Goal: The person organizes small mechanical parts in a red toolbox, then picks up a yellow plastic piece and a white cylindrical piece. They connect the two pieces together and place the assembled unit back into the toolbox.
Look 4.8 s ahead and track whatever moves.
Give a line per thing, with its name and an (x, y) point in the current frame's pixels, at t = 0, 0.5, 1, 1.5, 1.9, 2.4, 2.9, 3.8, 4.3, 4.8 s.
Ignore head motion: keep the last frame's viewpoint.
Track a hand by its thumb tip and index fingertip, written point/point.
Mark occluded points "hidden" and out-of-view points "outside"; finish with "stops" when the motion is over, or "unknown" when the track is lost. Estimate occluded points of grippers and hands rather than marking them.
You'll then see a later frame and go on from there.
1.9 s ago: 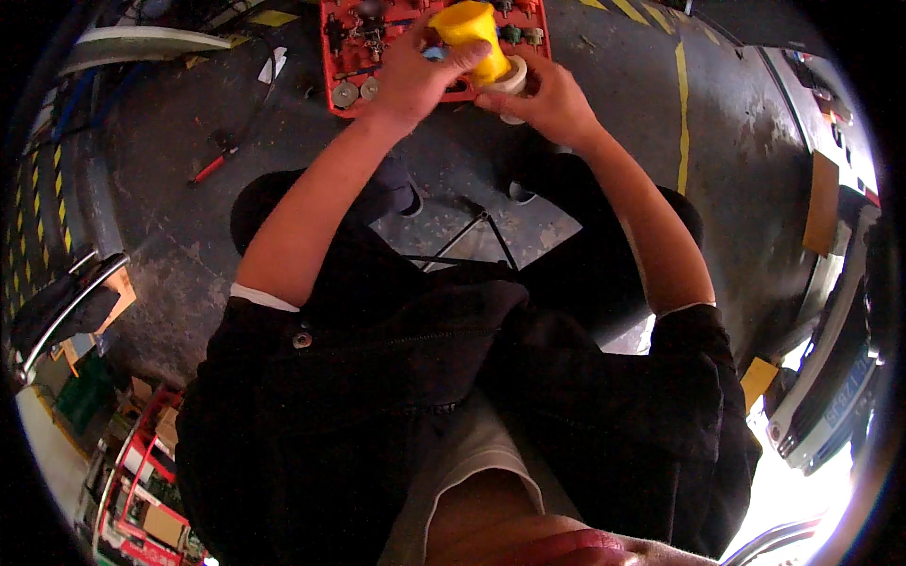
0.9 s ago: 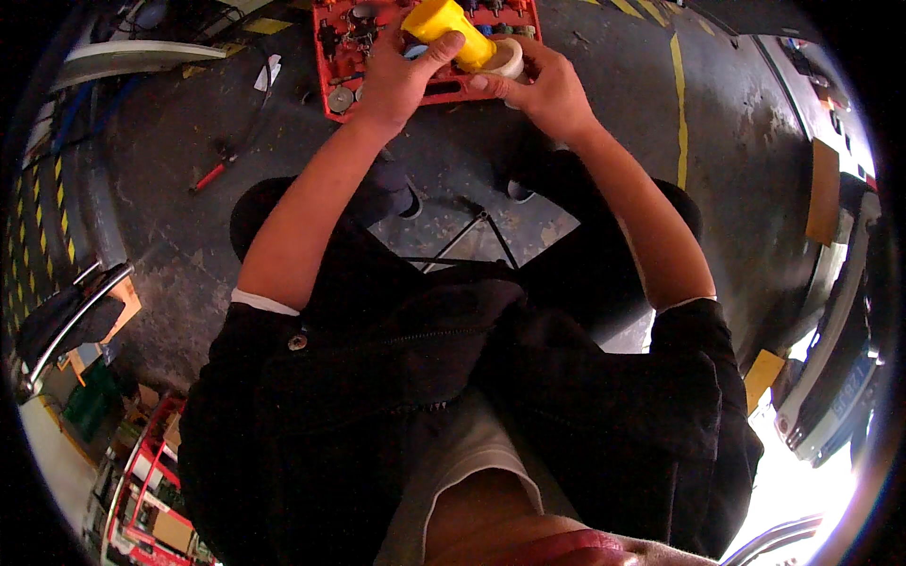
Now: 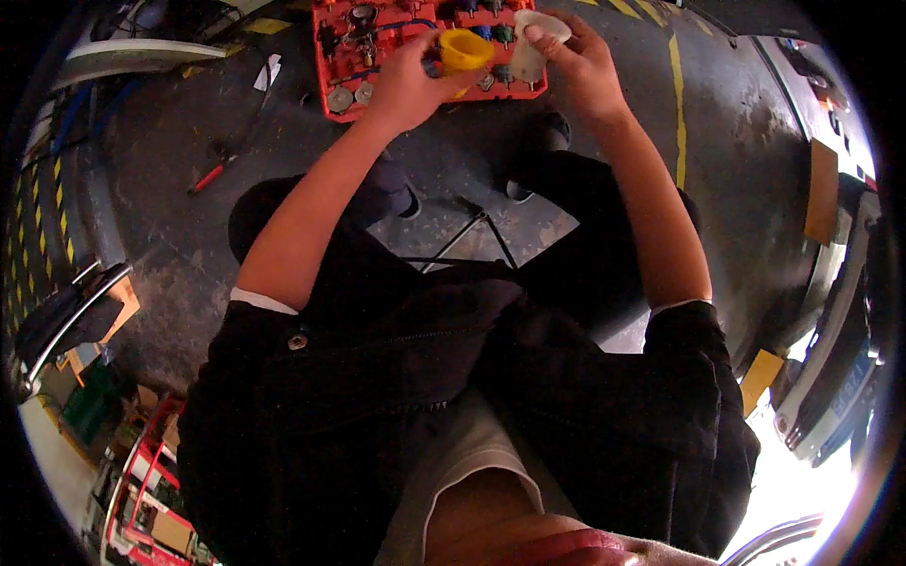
yellow plastic cup-shaped piece: (463, 54) (475, 74) (476, 79) (414, 20) (434, 34) (463, 40) (458, 72) (459, 64) (454, 45) (464, 65)
white cylindrical plastic piece: (534, 45) (505, 46) (508, 62) (524, 66) (521, 64) (508, 103) (504, 117) (512, 105) (493, 101) (515, 44)
small blue disc: hidden hidden hidden hidden hidden (447, 65) hidden hidden (434, 35) (475, 64)
left hand: (477, 80)/(452, 42) (489, 100)/(468, 53) (484, 104)/(470, 55) (426, 28)/(413, 8) (444, 36)/(434, 18) (488, 72)/(478, 41) (432, 41)/(435, 33) (435, 37)/(430, 28) (476, 64)/(456, 9) (476, 84)/(466, 40)
right hand: (524, 34)/(528, 17) (513, 42)/(516, 19) (504, 85)/(514, 36) (511, 83)/(523, 38) (499, 80)/(502, 32) (475, 88)/(485, 54) (474, 106)/(491, 78) (483, 100)/(495, 68) (478, 89)/(485, 50) (517, 49)/(530, 8)

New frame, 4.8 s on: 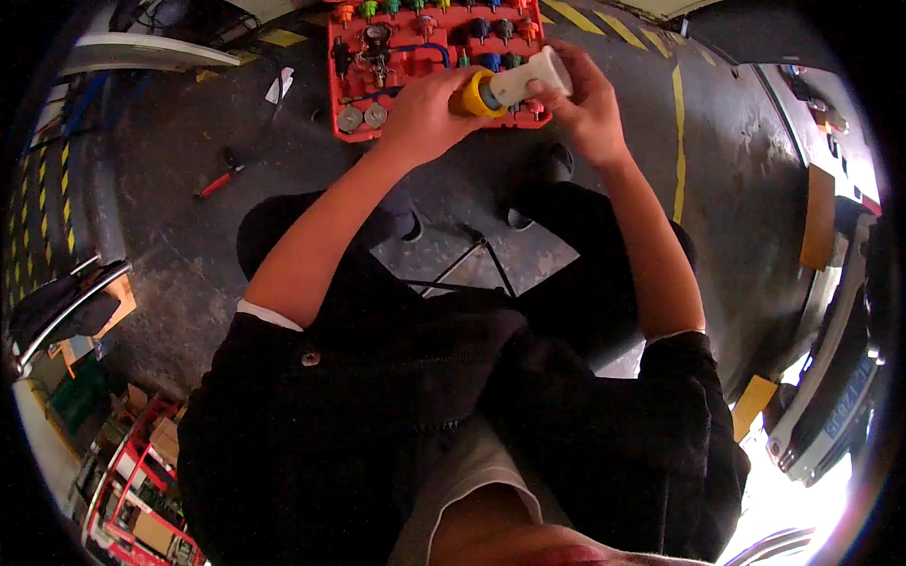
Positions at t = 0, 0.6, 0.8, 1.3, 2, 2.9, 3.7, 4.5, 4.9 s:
yellow plastic cup-shaped piece: (477, 96) (489, 113) (488, 116) (483, 104) (473, 103) (414, 35) (411, 62) (414, 70) (413, 70)
white cylindrical plastic piece: (528, 79) (519, 96) (514, 98) (512, 88) (505, 91) (438, 19) (433, 65) (414, 51) (412, 54)
left hand: (488, 116)/(480, 71) (505, 140)/(487, 93) (506, 144)/(495, 94) (506, 128)/(490, 82) (488, 119)/(474, 80) (427, 54)/(415, 16) (415, 76)/(410, 53) (426, 72)/(401, 68) (426, 74)/(404, 76)
right hand: (529, 85)/(544, 43) (509, 116)/(512, 57) (506, 119)/(508, 57) (494, 112)/(516, 31) (514, 112)/(520, 55) (442, 18)/(457, 3) (436, 74)/(443, 53) (420, 51)/(416, 36) (419, 54)/(413, 39)

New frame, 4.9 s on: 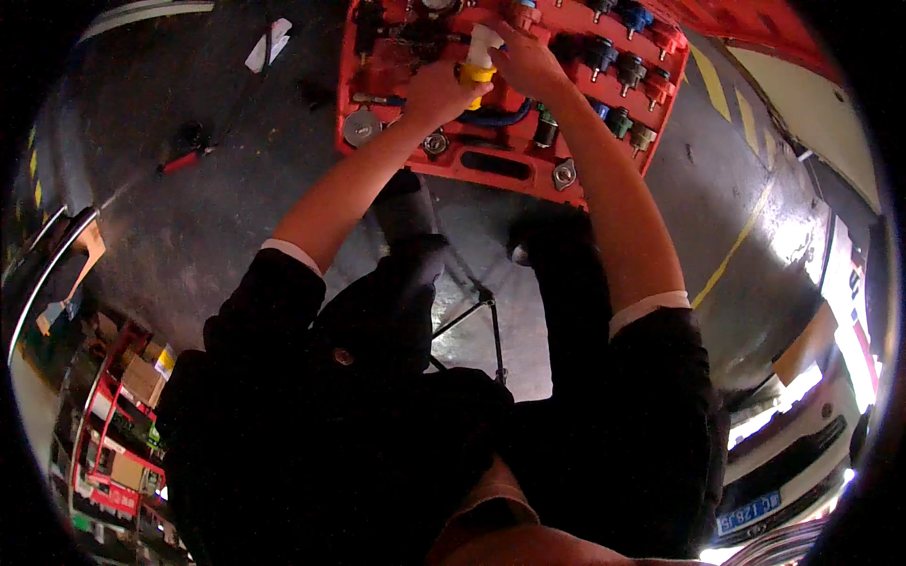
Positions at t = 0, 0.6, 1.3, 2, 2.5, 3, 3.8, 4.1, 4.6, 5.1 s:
black rubber adapter: (314, 93) (319, 92) (320, 110) (533, 155) (539, 157) (539, 157) (539, 157) (539, 157) hidden hidden
left hand: (494, 88)/(458, 73) (344, 86)/(313, 76) (339, 108)/(327, 101) (510, 162)/(528, 138) (507, 157)/(527, 123) (363, 140)/(329, 110) (344, 140)/(334, 96) (530, 459)/(549, 452) (608, 401)/(628, 378) (611, 290)/(677, 237)
right hand: (492, 52)/(490, 22) (518, 60)/(513, 17) (589, 235)/(592, 212) (591, 241)/(590, 228) (608, 225)/(614, 212) (602, 206)/(636, 180) (654, 256)/(668, 232) (664, 429)/(686, 404) (668, 367)/(686, 342) (664, 299)/(706, 277)

